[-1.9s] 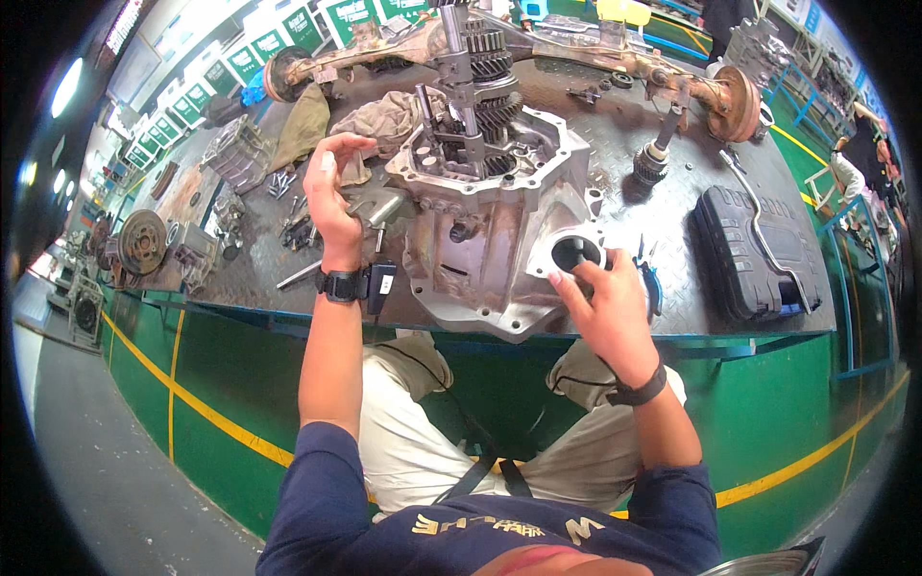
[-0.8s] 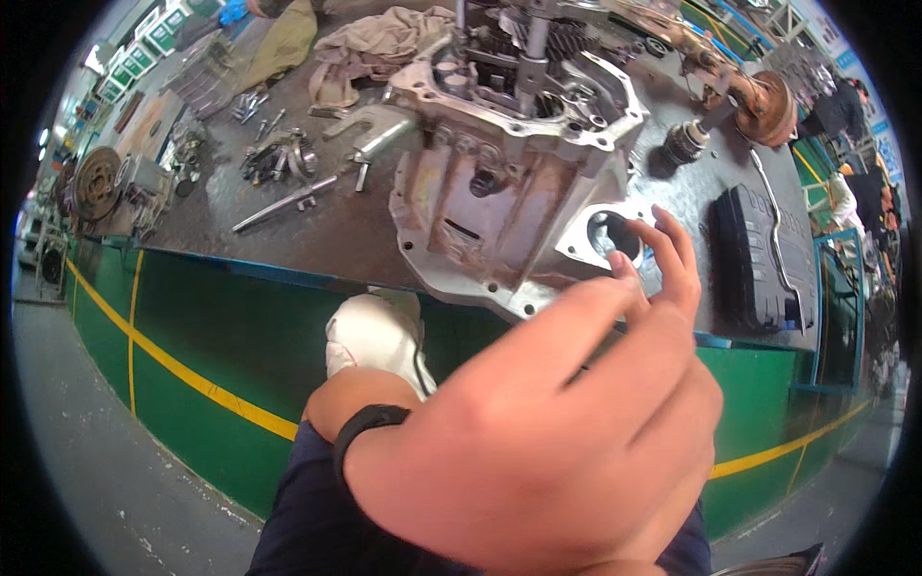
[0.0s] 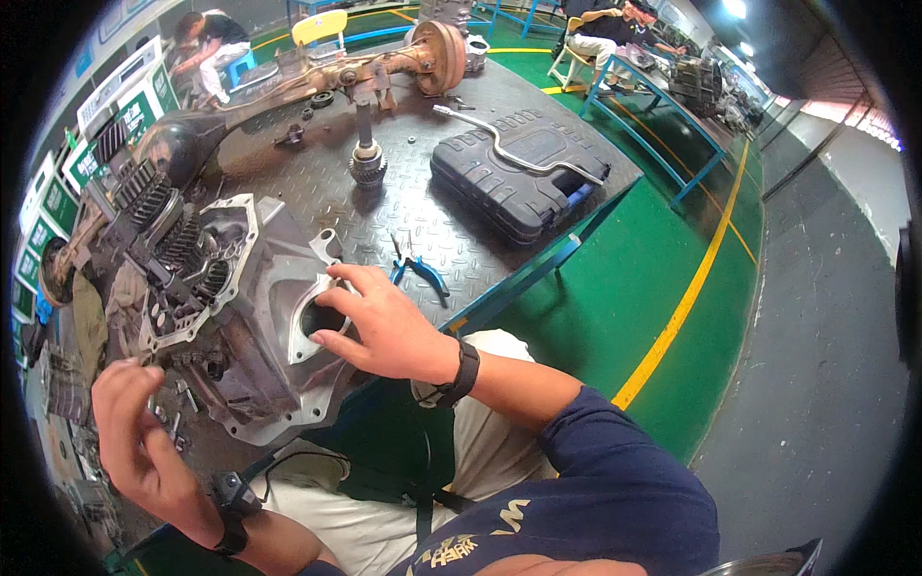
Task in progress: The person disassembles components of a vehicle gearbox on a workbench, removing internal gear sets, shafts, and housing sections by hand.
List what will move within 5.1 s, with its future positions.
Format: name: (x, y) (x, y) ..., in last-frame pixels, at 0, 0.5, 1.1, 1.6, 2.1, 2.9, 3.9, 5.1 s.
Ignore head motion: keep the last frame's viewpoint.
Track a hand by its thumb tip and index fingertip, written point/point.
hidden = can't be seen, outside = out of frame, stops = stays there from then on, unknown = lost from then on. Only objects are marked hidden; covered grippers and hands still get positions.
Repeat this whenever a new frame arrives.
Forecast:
left hand: (161, 428)/(160, 385) (131, 336)/(123, 324) (160, 344)/(144, 330) (155, 341)/(144, 331) (156, 341)/(147, 333) (155, 340)/(146, 331) (152, 336)/(147, 324) (140, 354)/(135, 341)
right hand: (325, 338)/(326, 299) (328, 339)/(330, 299) (348, 346)/(361, 326) (347, 344)/(358, 323) (347, 344)/(360, 324) (348, 343)/(359, 323) (352, 341)/(361, 320) (333, 360)/(342, 334)

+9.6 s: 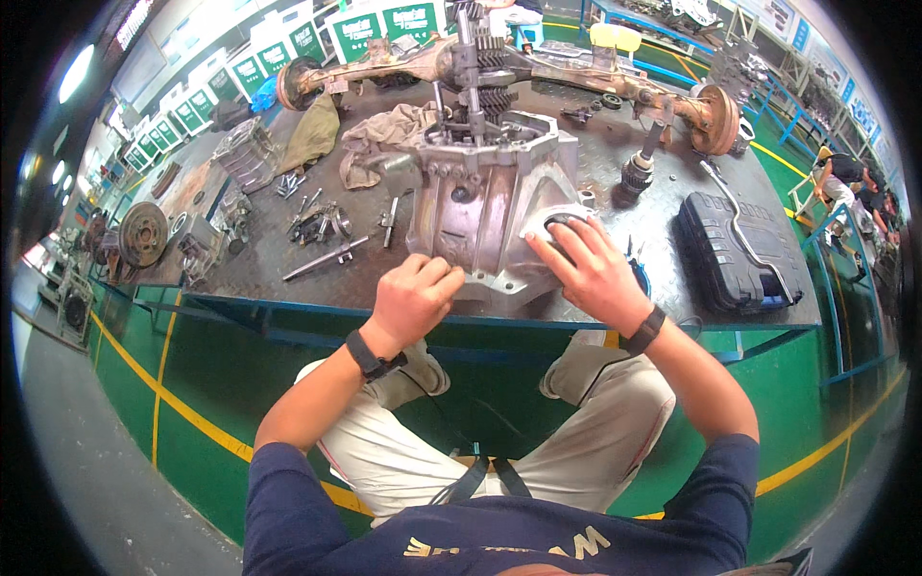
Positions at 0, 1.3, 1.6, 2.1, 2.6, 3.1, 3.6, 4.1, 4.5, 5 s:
open aluminium gearbox housing with gear shafts: (493, 187) (475, 129) (478, 124) (479, 119) (481, 116) (480, 116) (481, 109) (479, 119) (480, 132) (488, 130)
left hand: (443, 297)/(458, 274) (406, 152)/(410, 121) (407, 145)/(409, 114) (411, 134)/(411, 100) (401, 121)/(409, 92) (402, 111)/(409, 84) (399, 102)/(410, 73) (394, 106)/(404, 73) (396, 106)/(401, 71) (401, 105)/(405, 70)
right hand: (570, 271)/(533, 233) (544, 145)/(516, 84) (543, 139)/(517, 83) (536, 124)/(516, 78) (531, 113)/(515, 74) (531, 100)/(524, 70) (527, 90)/(523, 65) (522, 86)/(521, 63) (522, 81)/(513, 57) (525, 79)/(516, 56)

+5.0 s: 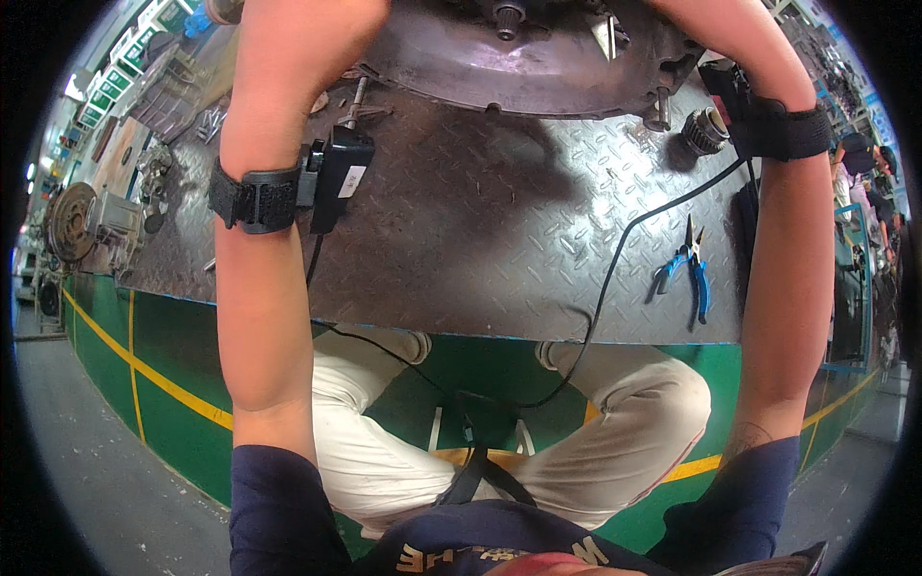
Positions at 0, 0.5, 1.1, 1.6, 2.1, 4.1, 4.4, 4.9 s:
open aluminium gearbox housing with gear shafts: (509, 32) (493, 10) outside (500, 45) (483, 88) (521, 198) stops
left hand: outside outside (342, 108)/(351, 17) (340, 226)/(334, 127) (224, 68)/(220, 26) (267, 61)/(302, 66) (271, 73)/(310, 73) (299, 82)/(328, 90)
right hand: outside outside (613, 82)/outside (618, 173)/(617, 80) (627, 222)/(619, 128) (553, 426)/(589, 359) (528, 370)/(527, 349) (559, 336)/(547, 359)

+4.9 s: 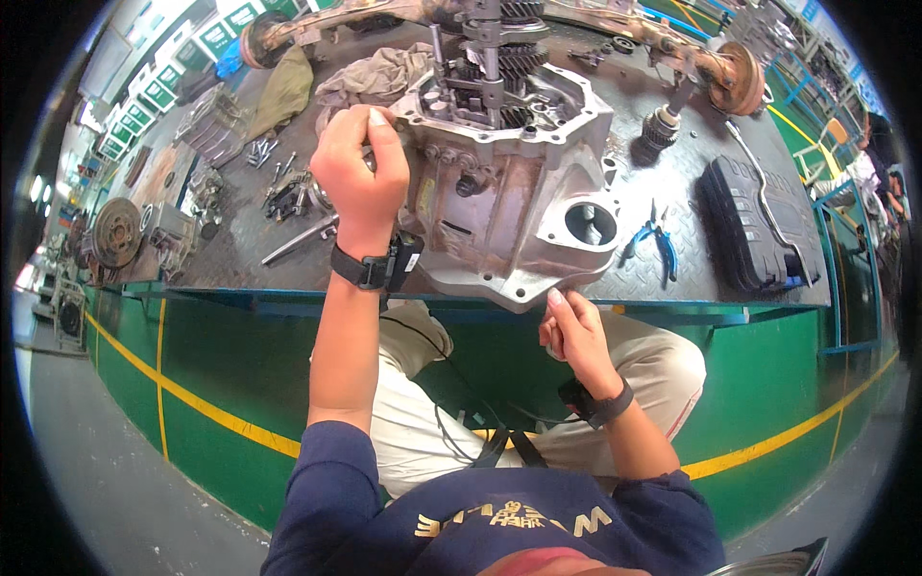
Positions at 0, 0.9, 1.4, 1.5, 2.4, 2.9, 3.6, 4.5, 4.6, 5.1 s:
open aluminium gearbox housing with gear shafts: (501, 180) (501, 180) (501, 180) (501, 180) (501, 180) (504, 183) (555, 84) (500, 69) (495, 77) (521, 78)
left hand: (368, 114)/(381, 119) (366, 149)/(374, 138) (373, 154)/(376, 140) (374, 153)/(377, 142) (373, 139)/(377, 142) (378, 135)/(382, 140) outside outside outside outside/(412, 7)
right hand: (549, 290)/(544, 314) (509, 328)/(510, 335) (507, 331)/(508, 338) (507, 331)/(509, 337) (519, 321)/(504, 327) (519, 317)/(500, 319) (650, 120)/(620, 145) outside outside outside

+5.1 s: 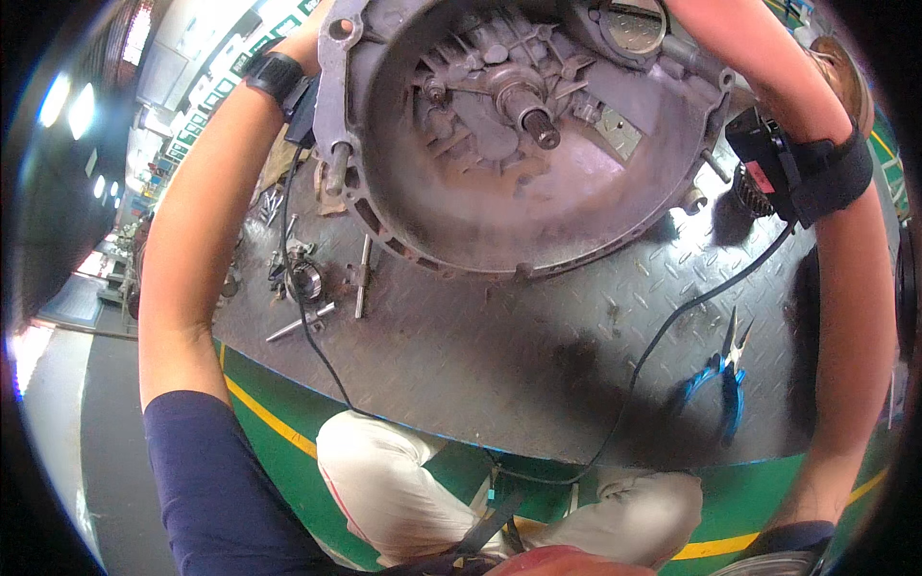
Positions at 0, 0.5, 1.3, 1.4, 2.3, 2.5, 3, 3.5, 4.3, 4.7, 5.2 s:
open aluminium gearbox housing with gear shafts: (519, 115) (497, 129) (503, 133) (504, 133) (473, 142) (474, 141) (446, 265) outside (437, 510) (370, 442) (359, 470)
left hand: (356, 24)/(350, 39) (368, 23)/(361, 34) (367, 22)/(363, 28) (377, 19)/(373, 24) outside (456, 35)/outside (366, 231)/(296, 134) (402, 573)/outside (383, 570)/(360, 527) (276, 552)/(248, 452) (139, 483)/(118, 430)
right hand: outside outside outside outside (493, 12)/outside (490, 14)/outside (402, 258)/(556, 71) outside (521, 550)/(511, 569) (445, 546)/(479, 558) (442, 552)/(466, 563)

